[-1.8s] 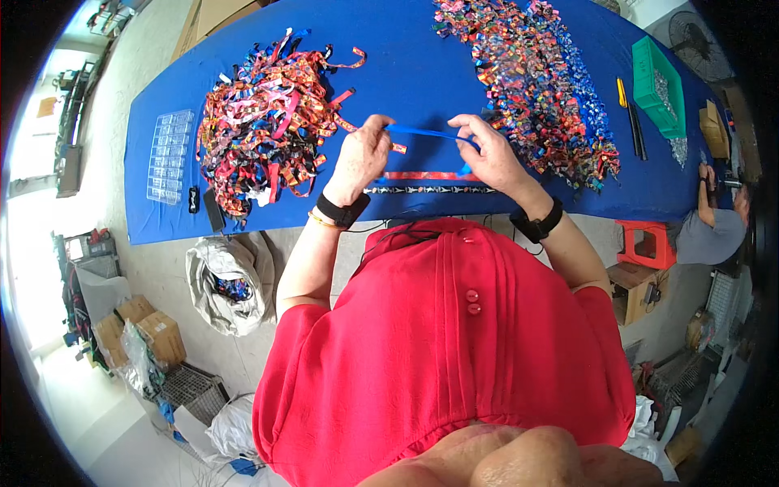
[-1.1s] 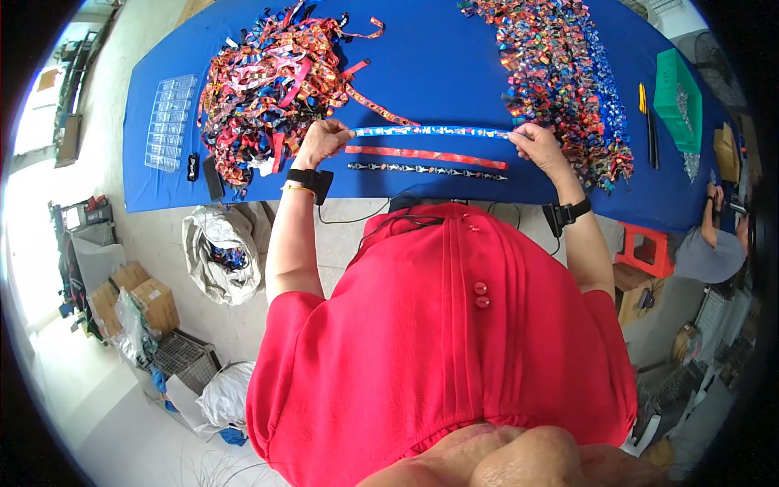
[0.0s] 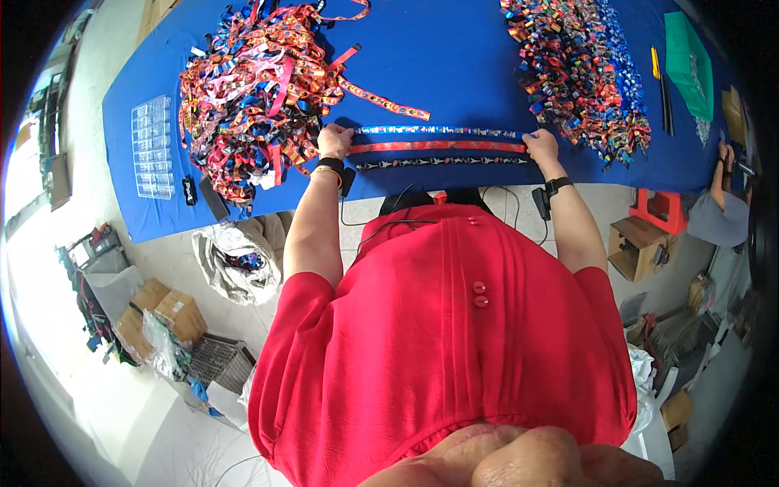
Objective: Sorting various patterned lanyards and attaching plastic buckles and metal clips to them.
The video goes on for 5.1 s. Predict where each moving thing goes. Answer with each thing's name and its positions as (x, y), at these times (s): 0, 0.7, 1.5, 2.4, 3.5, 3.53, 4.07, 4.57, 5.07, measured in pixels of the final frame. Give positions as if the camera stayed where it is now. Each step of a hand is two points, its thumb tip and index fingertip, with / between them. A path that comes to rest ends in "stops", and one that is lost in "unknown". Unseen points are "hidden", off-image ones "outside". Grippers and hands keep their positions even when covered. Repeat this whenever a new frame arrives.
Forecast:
orange-red patterned lanyard: (362, 94) (362, 94) (358, 96) (393, 112) (439, 104) (438, 103) (440, 115) (436, 119) (433, 120)
left hand: (352, 129)/(346, 134) (348, 131)/(340, 140) (370, 102)/(375, 89) (468, 98)/(465, 93) (361, 106)/(357, 105) (359, 106)/(356, 106) (360, 111)/(354, 119) (350, 120)/(346, 126) (350, 122)/(338, 124)
right hand: (525, 134)/(531, 138) (521, 138)/(531, 152) (546, 157)/(548, 163) (483, 117)/(487, 84) (525, 102)/(519, 101) (525, 104)/(520, 103) (527, 122)/(526, 124) (513, 124)/(519, 129) (513, 126)/(523, 131)

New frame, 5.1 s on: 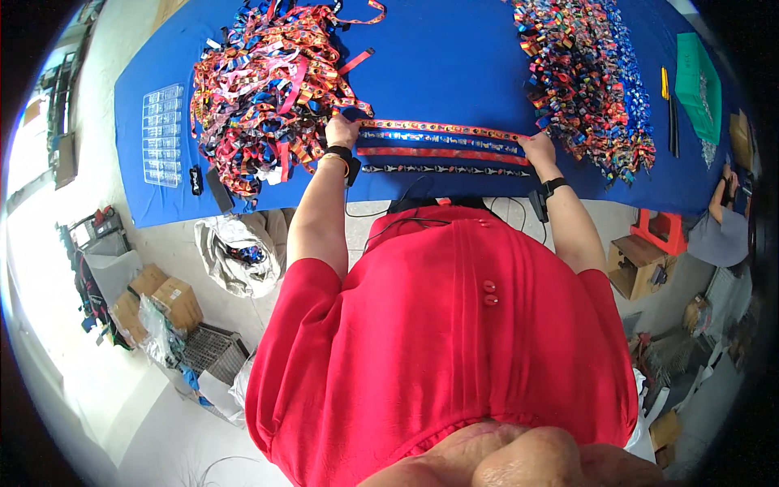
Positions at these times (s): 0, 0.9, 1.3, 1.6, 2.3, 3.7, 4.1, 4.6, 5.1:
black lanyard with white pattern: hidden hidden hidden hidden hidden hidden hidden (270, 146) (220, 140)
left hand: (358, 124)/(347, 125) (323, 68)/(316, 54) (268, 152)/(264, 147) (324, 198)/(322, 194) (342, 240)/(343, 241) (294, 155)/(292, 148) (306, 159)/(301, 146) (285, 148)/(282, 146) (213, 143)/(215, 138)
right hand: (519, 139)/(529, 144) (544, 168)/(544, 170) (549, 169)/(548, 172) (549, 170)/(549, 175) (541, 177)/(542, 176) (513, 209)/(514, 206) (518, 204)/(516, 203) (519, 190)/(519, 187) (517, 160)/(517, 151)

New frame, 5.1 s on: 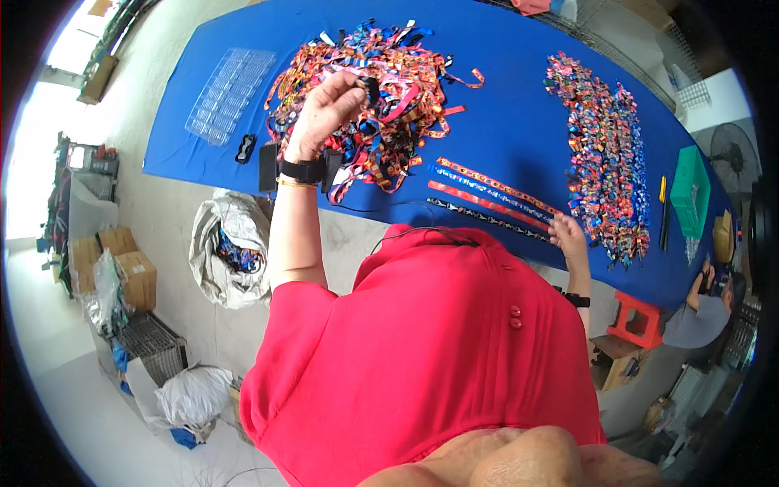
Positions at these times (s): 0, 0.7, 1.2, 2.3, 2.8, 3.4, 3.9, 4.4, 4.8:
black lanyard with white pattern: (369, 95) (510, 178) (580, 207) (617, 203) (604, 199) (594, 218) (603, 220) (614, 204) (604, 192)
left hand: (362, 92)/(364, 90) (497, 179)/(524, 178) (584, 266)/(587, 255) (631, 447)/(646, 457) (578, 465)/(595, 459) (534, 480)/outside (628, 426)/(641, 403) (648, 370)/(664, 347) (636, 277)/(636, 263)
right hand: (556, 222)/(554, 217) (522, 192)/(517, 163) (596, 211)/(590, 208) (636, 200)/(630, 197) (628, 208)/(621, 205) (613, 227)/(610, 221) (621, 223)/(615, 221) (627, 207)/(621, 202) (618, 195)/(613, 195)

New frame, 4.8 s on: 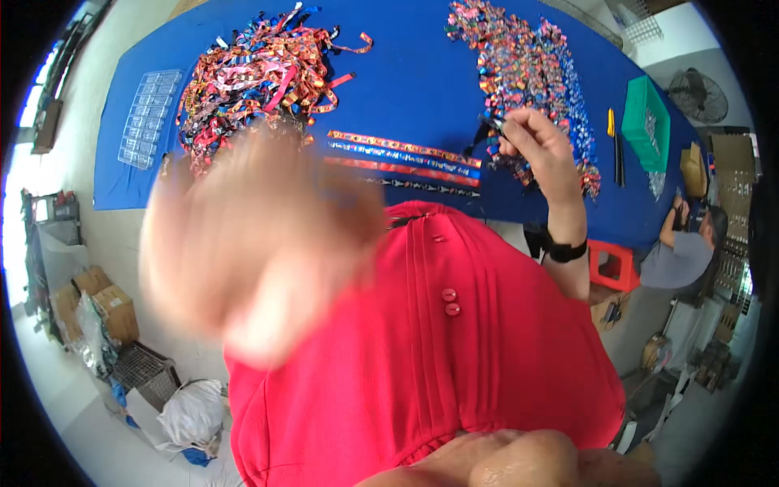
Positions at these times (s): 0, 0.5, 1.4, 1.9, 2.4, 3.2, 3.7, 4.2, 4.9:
black lanyard with white pattern: (491, 124) (418, 121) (379, 142) (397, 129) (400, 137) (402, 140) (400, 138) stops
left hand: (374, 236)/(356, 210) (413, 110)/(421, 118) (304, 128)/(297, 136) (304, 122)/(305, 126) (315, 131)/(313, 134) (322, 136)/(315, 140) (319, 138)/(312, 139) (287, 143)/(287, 146) (284, 107)/(283, 94)
right hand: (511, 124)/(506, 126) (433, 124)/(432, 125) (455, 163)/(457, 166) (480, 153)/(479, 153) (477, 158)/(480, 160) (478, 161)/(484, 163) (479, 160)/(486, 161) (490, 171)/(497, 174) (477, 253)/(476, 257)

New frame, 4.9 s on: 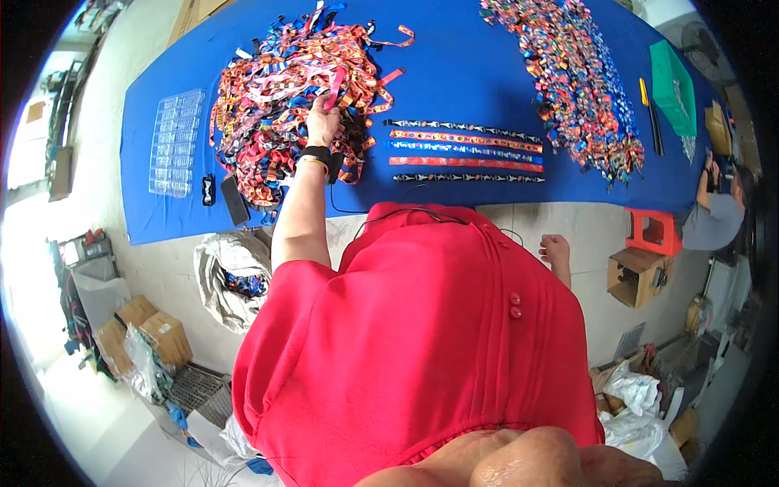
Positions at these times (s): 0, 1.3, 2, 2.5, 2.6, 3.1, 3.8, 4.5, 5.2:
pink lanyard with pale patterned face: (335, 89) (322, 127) (325, 133) (321, 135) (324, 125) (455, 155) (467, 157) (450, 143) (465, 139)
left hand: (336, 109)/(331, 96) (314, 166)/(307, 167) (316, 168)/(304, 172) (316, 161)/(306, 160) (320, 151)/(309, 147) (444, 148)/(435, 143) (439, 161)/(439, 157) (370, 150)/(372, 154) (364, 132)/(368, 137)
right hand: (544, 236)/(543, 239) (546, 215)/(546, 217) (534, 225)/(534, 227) (529, 223)/(529, 226) (532, 211)/(531, 212) (471, 168)/(473, 121) (487, 155)/(482, 147) (527, 144)/(523, 146) (541, 151)/(541, 155)

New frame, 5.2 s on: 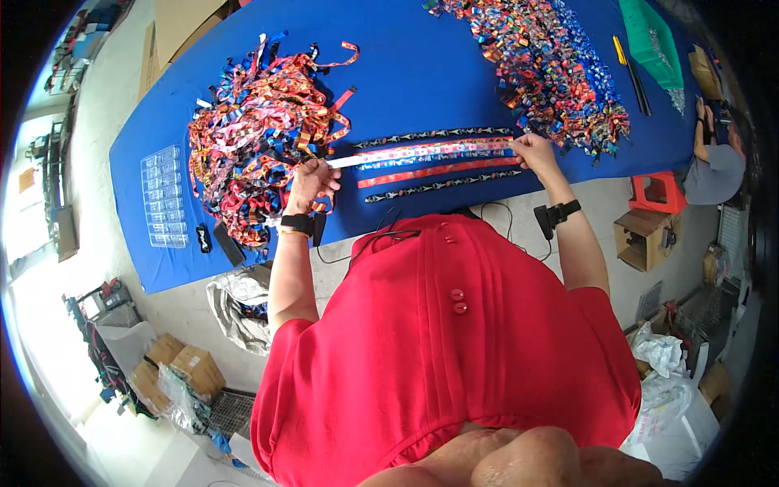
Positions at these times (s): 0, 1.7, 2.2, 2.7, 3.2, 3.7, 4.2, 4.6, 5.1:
pink lanyard with pale patterned face: (424, 151) (425, 125) stops
left hand: (327, 163)/(332, 166) (349, 142)/(343, 153) (338, 175)/(333, 176) (326, 222)/(325, 229) stops
right hand: (512, 142)/(512, 146) (501, 118)/(509, 127) (510, 120)/(515, 132) (523, 180)/(527, 184) (510, 196)/(522, 182) (508, 198)/(524, 177) (510, 199)/(527, 174) (506, 201)/(524, 178) (509, 201)/(524, 181)

